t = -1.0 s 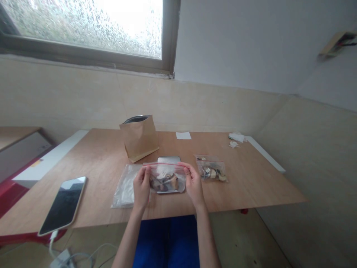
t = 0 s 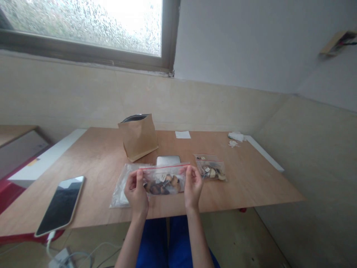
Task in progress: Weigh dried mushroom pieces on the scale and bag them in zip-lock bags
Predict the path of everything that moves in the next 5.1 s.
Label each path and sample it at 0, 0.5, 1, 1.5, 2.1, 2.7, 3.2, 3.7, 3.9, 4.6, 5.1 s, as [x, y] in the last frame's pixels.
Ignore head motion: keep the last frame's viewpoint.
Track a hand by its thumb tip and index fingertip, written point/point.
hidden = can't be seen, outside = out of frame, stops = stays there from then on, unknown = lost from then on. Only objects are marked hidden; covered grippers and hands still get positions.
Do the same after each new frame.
left hand: [140, 171]/[143, 174] [145, 170]/[148, 174] [145, 171]/[146, 175] [151, 169]/[152, 173] [155, 171]/[156, 172] [158, 175]/[158, 174] [156, 176]/[156, 178] [154, 177]/[154, 178] [155, 178]/[155, 178] [158, 175]/[158, 176] [161, 176]/[163, 178]
right hand: [189, 166]/[184, 170] [181, 168]/[178, 169] [184, 167]/[182, 170] [177, 169]/[176, 171] [184, 168]/[182, 168] [179, 171]/[178, 171] [178, 172]/[178, 173] [172, 174]/[172, 175] [172, 174]/[171, 175] [173, 172]/[171, 175] [168, 174]/[168, 177]

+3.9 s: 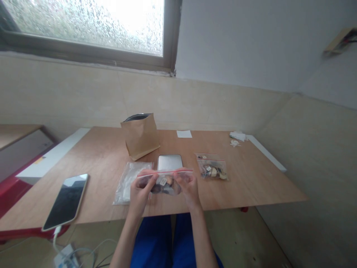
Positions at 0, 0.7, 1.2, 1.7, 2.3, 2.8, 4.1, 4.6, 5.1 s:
clear zip-lock bag with red seal: [166, 183] [167, 182] [165, 182] [165, 181] [164, 181] [170, 183] [216, 169] [215, 173] [215, 173]
brown paper pouch: [141, 136] [141, 136] [141, 136] [141, 136] [141, 136] [141, 136] [147, 141] [150, 152] [151, 154]
left hand: [157, 176]/[157, 176] [160, 173]/[160, 175] [163, 174]/[165, 176] [163, 173]/[163, 174] [153, 170]/[158, 176] [152, 169]/[167, 173] [135, 136]/[133, 137] [143, 163]/[144, 158] [147, 167]/[148, 162]
right hand: [174, 172]/[173, 173] [174, 171]/[173, 173] [170, 172]/[169, 175] [166, 172]/[166, 173] [175, 168]/[171, 171] [193, 165]/[182, 174] [209, 164]/[210, 160] [150, 162]/[145, 162] [143, 154]/[140, 151]

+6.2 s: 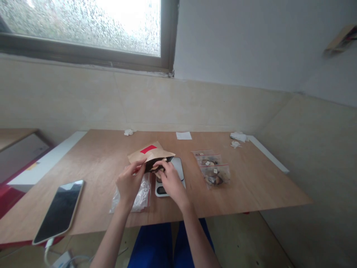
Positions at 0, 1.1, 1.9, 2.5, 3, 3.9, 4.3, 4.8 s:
dried mushroom pieces: [160, 170] [170, 166] [170, 170] stops
right hand: [159, 169]/[152, 166] [170, 169]/[174, 162] [180, 171]/[175, 168] unknown

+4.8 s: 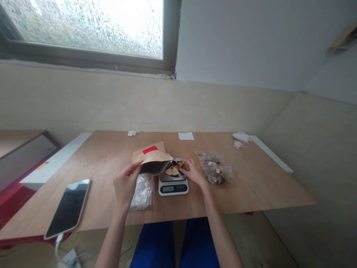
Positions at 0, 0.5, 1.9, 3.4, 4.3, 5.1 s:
brown paper pouch: [152, 157] [152, 157] [146, 138] stops
clear zip-lock bag with red seal: hidden hidden [139, 183] [149, 171] [155, 170] [155, 171]
left hand: [142, 165]/[142, 161] [142, 166]/[142, 162] [152, 183]/[148, 183] [137, 167]/[137, 177] [147, 164]/[150, 168] [147, 167]/[150, 165]

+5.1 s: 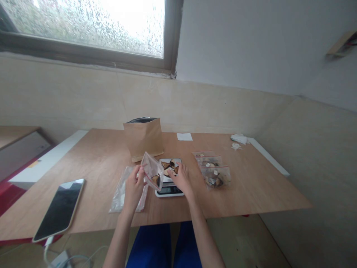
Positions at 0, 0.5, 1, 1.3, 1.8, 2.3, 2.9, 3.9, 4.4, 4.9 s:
clear zip-lock bag with red seal: [152, 171] [151, 174] [152, 176] [154, 178] [152, 179] [151, 178] [154, 177] [156, 179] [154, 173] [163, 176]
dried mushroom pieces: [171, 168] [169, 169] [169, 164] [160, 178] [155, 179] [154, 179] [155, 176] [157, 176] [153, 171] [165, 179]
left hand: [144, 167]/[147, 165] [142, 169]/[146, 171] [146, 169]/[149, 172] [147, 170]/[151, 170] [144, 171]/[147, 174] [141, 171]/[145, 172] [145, 171]/[148, 173] [148, 171]/[149, 173] [146, 172]/[146, 175] [144, 171]/[142, 172]
right hand: [170, 170]/[174, 163] [168, 172]/[172, 170] [171, 165]/[171, 166] [161, 168]/[159, 167] [160, 162]/[159, 160] [163, 168]/[162, 166] [161, 160]/[158, 161] [156, 167]/[149, 166] [157, 181]/[162, 164] [175, 169]/[175, 168]

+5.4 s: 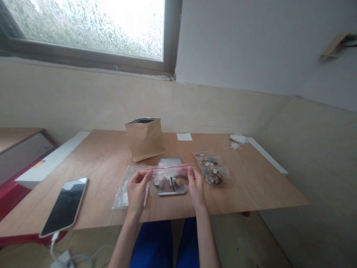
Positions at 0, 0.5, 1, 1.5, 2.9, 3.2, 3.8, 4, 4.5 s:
left hand: [152, 171]/[151, 174] [148, 171]/[149, 171] [148, 169]/[149, 173] [152, 171]/[153, 171] [160, 173]/[160, 176] [157, 174]/[156, 174] stops
right hand: [189, 166]/[179, 171] [193, 166]/[185, 170] [194, 166]/[186, 170] [188, 167]/[183, 171] [185, 170]/[180, 174] [183, 171]/[178, 175] [178, 174]/[175, 174] stops

